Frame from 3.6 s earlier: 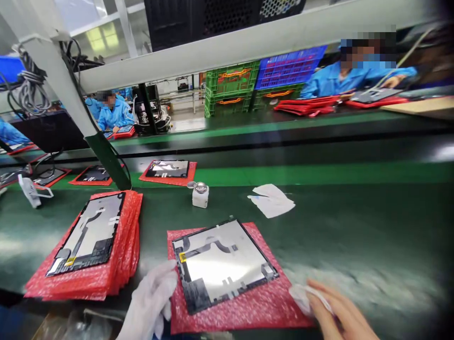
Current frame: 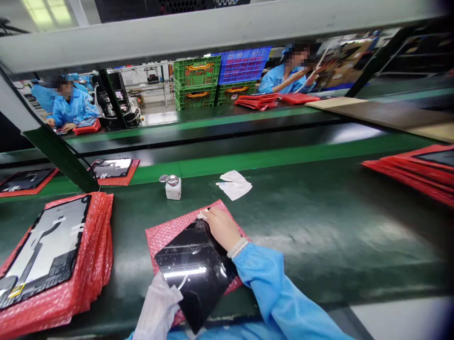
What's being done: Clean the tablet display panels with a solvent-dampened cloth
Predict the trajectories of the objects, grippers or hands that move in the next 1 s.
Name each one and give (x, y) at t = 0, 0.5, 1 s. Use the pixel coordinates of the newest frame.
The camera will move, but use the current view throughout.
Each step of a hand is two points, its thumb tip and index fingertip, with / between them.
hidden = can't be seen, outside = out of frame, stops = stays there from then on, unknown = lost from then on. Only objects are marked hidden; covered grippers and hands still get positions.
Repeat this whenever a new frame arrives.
small white wiping cloth: (202, 216) (235, 241) (238, 226)
right hand: (200, 227)/(194, 230) (235, 250)/(229, 246) (241, 222)/(235, 217)

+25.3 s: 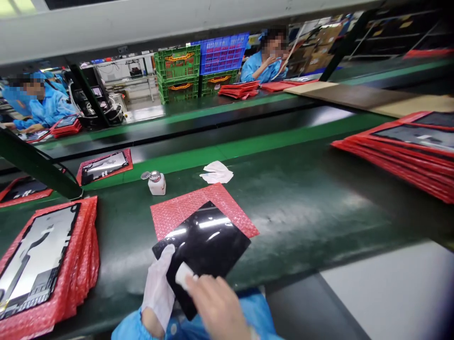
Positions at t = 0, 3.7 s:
small white wiping cloth: (184, 276) (84, 228)
tablet display panel: (35, 259) (2, 289)
red bubble-wrap sleeve: (41, 266) (35, 276)
right hand: (203, 282)/(193, 271) (78, 220)/(82, 216)

